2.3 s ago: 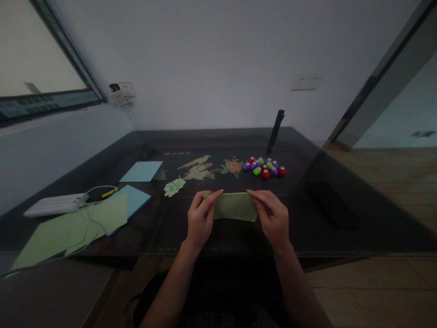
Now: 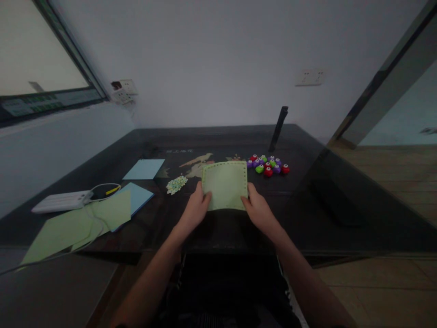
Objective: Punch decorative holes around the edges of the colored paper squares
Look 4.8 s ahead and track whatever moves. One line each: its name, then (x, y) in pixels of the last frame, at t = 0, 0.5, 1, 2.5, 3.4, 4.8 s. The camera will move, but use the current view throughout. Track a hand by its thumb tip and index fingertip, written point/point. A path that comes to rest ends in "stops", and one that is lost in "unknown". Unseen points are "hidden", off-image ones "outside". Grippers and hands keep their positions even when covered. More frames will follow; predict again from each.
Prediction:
stack of punched paper squares: (225, 186) (208, 194) stops
light green punched paper square: (225, 186) (208, 194) stops
bunch of small colorful craft punches: (268, 165) (268, 165) (268, 165) (268, 165) (234, 163) (214, 167)
left hand: (209, 193)/(210, 184) (195, 195)/(193, 193) (191, 195)/(194, 186) (265, 159)/(267, 156) (233, 162)/(235, 159) (206, 159)/(208, 151)
right hand: (243, 198)/(239, 186) (223, 201)/(224, 180) (223, 198)/(220, 181) (269, 160)/(270, 157) (235, 162)/(235, 158) (222, 159)/(219, 156)

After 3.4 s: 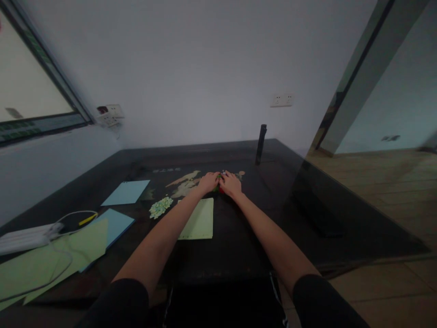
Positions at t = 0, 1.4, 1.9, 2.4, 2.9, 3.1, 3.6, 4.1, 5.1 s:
stack of punched paper squares: (199, 220) (199, 220) (186, 220) (190, 218) stops
light green punched paper square: (199, 220) (199, 220) (186, 220) (190, 218) stops
bunch of small colorful craft punches: (220, 179) (200, 186) (201, 185) (201, 185) (205, 185) (204, 183) (203, 183) (199, 185) (199, 185)
left hand: (219, 179)/(221, 175) (191, 178)/(193, 169) (173, 217)/(176, 206) (176, 219)/(180, 209) (202, 183)/(199, 176) (206, 184)/(202, 177) (201, 184)/(199, 176) (224, 260)/(218, 261) (224, 261)/(218, 263)
right hand: (220, 178)/(221, 175) (208, 177)/(205, 174) (216, 224)/(213, 214) (215, 226)/(211, 218) (212, 177)/(214, 172) (207, 178)/(207, 174) (205, 177)/(204, 174) (226, 238)/(233, 244) (225, 246)/(233, 253)

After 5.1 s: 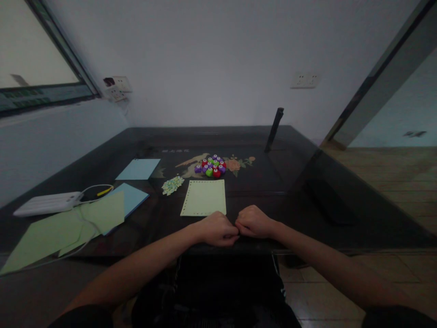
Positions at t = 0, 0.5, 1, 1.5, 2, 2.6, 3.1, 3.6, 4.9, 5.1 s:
left hand: (235, 237)/(228, 239) (235, 237)/(228, 239) (235, 237)/(228, 239) (235, 238)/(228, 239) (235, 237)/(229, 238) (235, 237)/(228, 238) (205, 182)/(206, 181) (195, 195)/(196, 193) (198, 190)/(196, 179) (198, 190)/(196, 179)
right hand: (236, 225)/(243, 231) (236, 225)/(243, 230) (236, 225)/(243, 230) (236, 225)/(243, 230) (236, 225)/(243, 230) (236, 225)/(243, 230) (225, 188)/(227, 191) (216, 199)/(217, 192) (218, 188)/(219, 178) (218, 188)/(219, 180)

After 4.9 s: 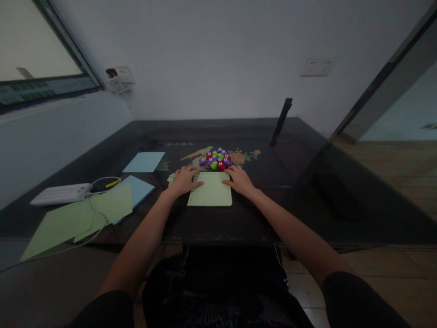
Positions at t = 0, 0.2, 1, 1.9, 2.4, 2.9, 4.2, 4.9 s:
light green punched paper square: (211, 189) (211, 187) (211, 179) (216, 161) (194, 150) (201, 152) (230, 146) (232, 147)
small purple craft punch: hidden hidden hidden hidden hidden (229, 161) (246, 173) (247, 174)
left hand: (203, 182)/(201, 172) (203, 182)/(201, 172) (199, 168)/(195, 167) unknown
right hand: (223, 181)/(224, 171) (223, 181)/(224, 173) (227, 173)/(228, 167) (234, 166)/(233, 167) (233, 161)/(233, 164) (226, 162)/(226, 160) (246, 173)/(245, 170) (246, 173)/(246, 170)

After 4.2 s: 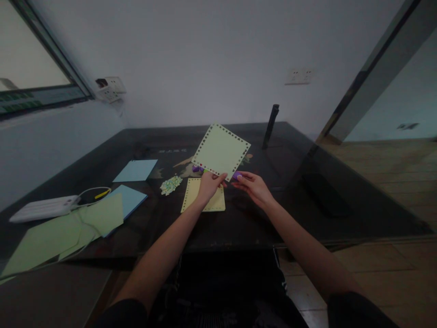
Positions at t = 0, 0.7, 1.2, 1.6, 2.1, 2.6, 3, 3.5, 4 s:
left hand: (227, 175)/(226, 182) (228, 176)/(227, 184) (229, 177)/(230, 179) (232, 180)/(232, 179) (233, 181)/(234, 176) (232, 179)/(233, 182) stops

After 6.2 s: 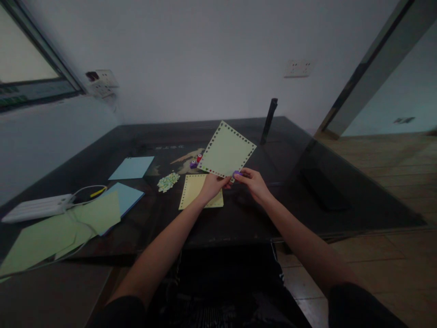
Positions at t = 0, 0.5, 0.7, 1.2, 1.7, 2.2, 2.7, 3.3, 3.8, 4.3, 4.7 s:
light green punched paper square: (227, 150) (226, 152) (226, 153) (224, 155) (222, 157) (222, 156) (220, 155) stops
small purple craft punch: (237, 174) (237, 174) (236, 175) (235, 176) (235, 178) (234, 177) (232, 178) (238, 178) (239, 177) (237, 181) (239, 184)
left hand: (232, 178)/(232, 179) (232, 178)/(232, 180) (233, 178)/(233, 180) (229, 178)/(230, 182) (229, 179)/(230, 180) (227, 178)/(228, 178) (226, 177)/(227, 180) stops
right hand: (234, 176)/(236, 174) (234, 176)/(236, 174) (235, 176)/(235, 174) (233, 178)/(232, 175) (232, 180)/(231, 176) (232, 178)/(232, 176) (232, 176)/(230, 178) (239, 170)/(233, 181) (239, 168)/(235, 181) (236, 173)/(235, 184) (235, 175)/(235, 179)

